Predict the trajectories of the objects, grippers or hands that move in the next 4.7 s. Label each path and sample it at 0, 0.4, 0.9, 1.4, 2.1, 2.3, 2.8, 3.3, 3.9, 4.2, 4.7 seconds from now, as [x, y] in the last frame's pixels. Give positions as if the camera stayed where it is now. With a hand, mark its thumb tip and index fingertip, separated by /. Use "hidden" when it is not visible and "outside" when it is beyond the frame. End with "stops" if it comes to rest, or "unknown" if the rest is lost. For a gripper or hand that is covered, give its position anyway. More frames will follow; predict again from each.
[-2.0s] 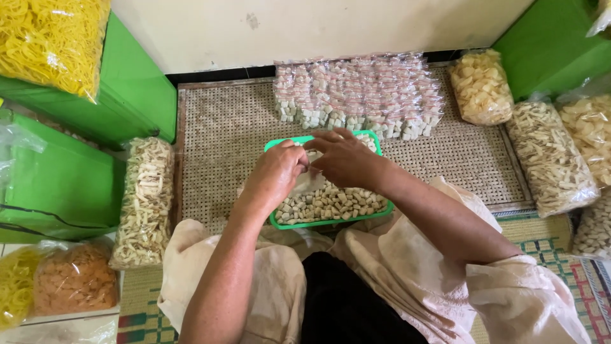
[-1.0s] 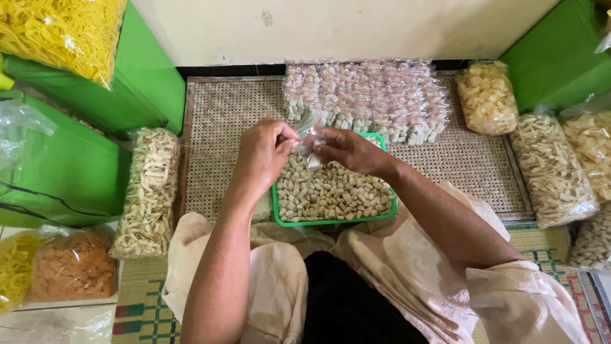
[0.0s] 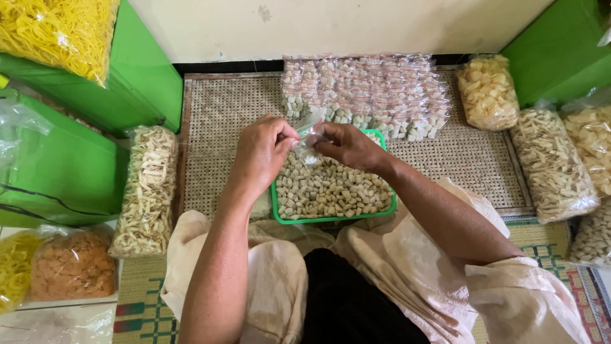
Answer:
small clear zip bag with red seal: [306, 139] [305, 141] [310, 141] [298, 140] [298, 141] [298, 141] [300, 141] [285, 132] [311, 154] [320, 156] [325, 161]
left hand: [292, 141]/[295, 139] [291, 143]/[292, 139] [295, 144]/[298, 140] [279, 139]/[281, 140] [278, 139]/[281, 140] [278, 139]/[282, 140] [280, 140]/[284, 139] [264, 135]/[268, 134] [294, 150]/[295, 151] [302, 154]/[304, 155] [304, 157]/[309, 154]
right hand: [314, 149]/[309, 145] [316, 148]/[310, 141] [309, 167]/[304, 153] [316, 157]/[309, 153] [333, 184]/[333, 164] [335, 174]/[333, 171] [324, 165]/[319, 163] [328, 176]/[319, 170] [341, 126]/[342, 116] [336, 143]/[328, 131] [331, 149]/[324, 148]

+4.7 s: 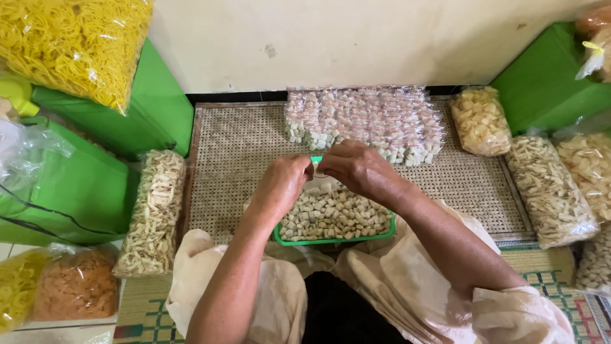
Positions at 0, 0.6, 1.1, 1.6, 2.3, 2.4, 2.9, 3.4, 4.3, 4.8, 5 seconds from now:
small clear zip bag with red seal: [320, 181] [321, 171] [311, 163] [309, 163] [313, 169] [315, 169] [312, 180] [313, 184] [317, 179] [314, 167] [313, 166]
left hand: [301, 178]/[306, 175] [307, 172]/[307, 168] [294, 165]/[296, 163] [293, 163]/[293, 163] [299, 169]/[297, 170] [300, 171]/[299, 171] [298, 177]/[300, 174] [299, 179]/[304, 174] [299, 175]/[303, 173] [298, 162]/[297, 162] [296, 162]/[295, 161]
right hand: [325, 169]/[318, 168] [334, 187]/[332, 170] [337, 178]/[333, 165] [346, 207]/[348, 202] [334, 145]/[335, 131] [327, 150]/[324, 136] [318, 166]/[311, 163] [324, 177]/[313, 167] [322, 186]/[312, 158] [322, 176]/[314, 157] [321, 167]/[314, 155]

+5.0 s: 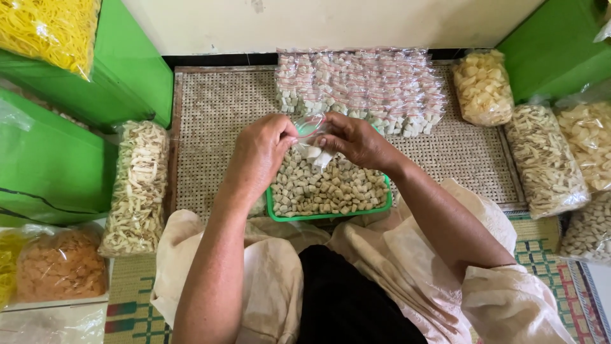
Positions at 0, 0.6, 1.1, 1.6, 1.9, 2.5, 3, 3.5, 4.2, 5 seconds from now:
small clear zip bag with red seal: [311, 142] [306, 140] [303, 135] [304, 135] [304, 139] [306, 148] [311, 156] [310, 147] [308, 151] [310, 145]
small pale snack piece: hidden hidden hidden hidden hidden [336, 116] [308, 133] hidden hidden hidden
left hand: [292, 139]/[291, 138] [286, 138]/[285, 138] [287, 138]/[284, 135] [287, 137]/[284, 136] [287, 141]/[283, 141] [290, 145]/[287, 145] [294, 151]/[295, 150] [291, 147]/[290, 147] [293, 147]/[292, 144] [292, 144]/[291, 140]
right hand: [320, 143]/[313, 129] [327, 146]/[318, 133] [354, 162]/[354, 160] [349, 169]/[349, 163] [349, 176]/[349, 170] [342, 127]/[346, 115] [315, 136]/[313, 129] [328, 132]/[318, 124] [313, 153]/[310, 138] [307, 153]/[307, 136]

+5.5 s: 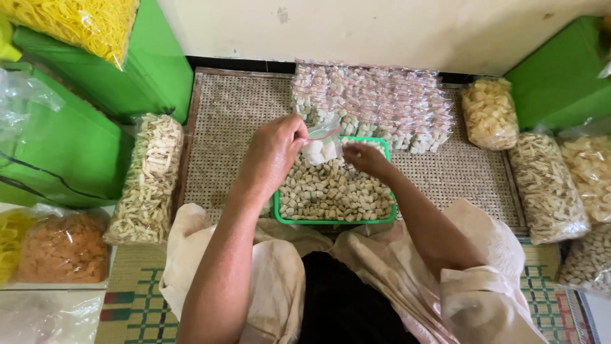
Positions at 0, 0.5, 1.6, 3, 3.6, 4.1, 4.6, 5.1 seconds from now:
right hand: [345, 155]/[343, 150] [341, 182]/[340, 175] [352, 124]/[342, 113] [333, 149]/[323, 123] [334, 149]/[326, 135] [314, 197]/[311, 192] [310, 195]/[308, 190] [318, 180]/[315, 169]

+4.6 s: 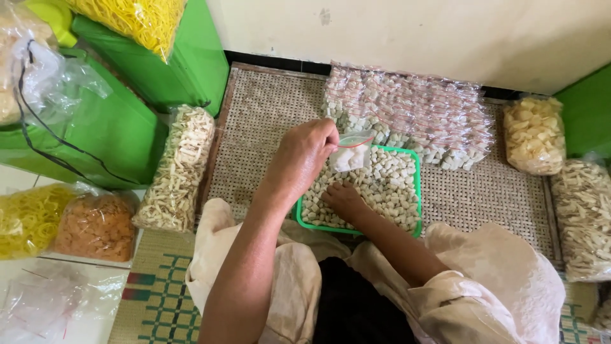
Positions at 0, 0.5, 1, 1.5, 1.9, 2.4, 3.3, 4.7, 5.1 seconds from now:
small clear zip bag with red seal: [350, 153] [347, 152] [352, 161] [348, 166] [346, 160] [347, 164] [346, 151] [352, 111] hidden
small pale snack piece: hidden hidden [361, 138] [349, 148] hidden hidden hidden hidden hidden
left hand: [332, 147]/[328, 148] [331, 148]/[328, 148] [337, 150]/[337, 154] [333, 152]/[340, 151] [334, 149]/[335, 152] [338, 152]/[337, 153] [312, 139]/[317, 115] unknown
right hand: [331, 201]/[329, 195] [342, 186]/[340, 175] [369, 142]/[368, 127] [355, 149]/[359, 144] [361, 155]/[355, 142] [359, 157]/[354, 147] [357, 130]/[352, 120] [343, 118]/[340, 106] [349, 111]/[345, 101]

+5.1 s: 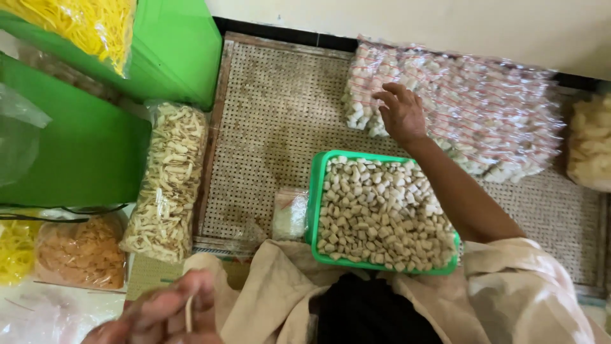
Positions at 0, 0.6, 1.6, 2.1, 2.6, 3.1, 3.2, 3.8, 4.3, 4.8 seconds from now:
small clear zip bag with red seal: hidden hidden hidden [367, 211] [491, 315] [462, 301] [458, 297] [472, 270] [455, 279] [424, 246]
left hand: [129, 322]/[162, 317] [251, 311]/[220, 273] [248, 231]/[247, 224] [364, 215]/[371, 178] [490, 318]/[496, 272] [459, 287]/[440, 266] [461, 289]/[440, 268] [425, 278]/[427, 265] [433, 262]/[446, 251] [400, 246]/[400, 244]
right hand: [381, 109]/[376, 96] [468, 161]/[464, 154] [588, 213]/[586, 203] [524, 257]/[522, 231] [518, 316]/[523, 295] [525, 333]/[521, 326] [508, 332]/[504, 324] [510, 292]/[518, 290] [470, 278]/[474, 276] [462, 238]/[464, 208]

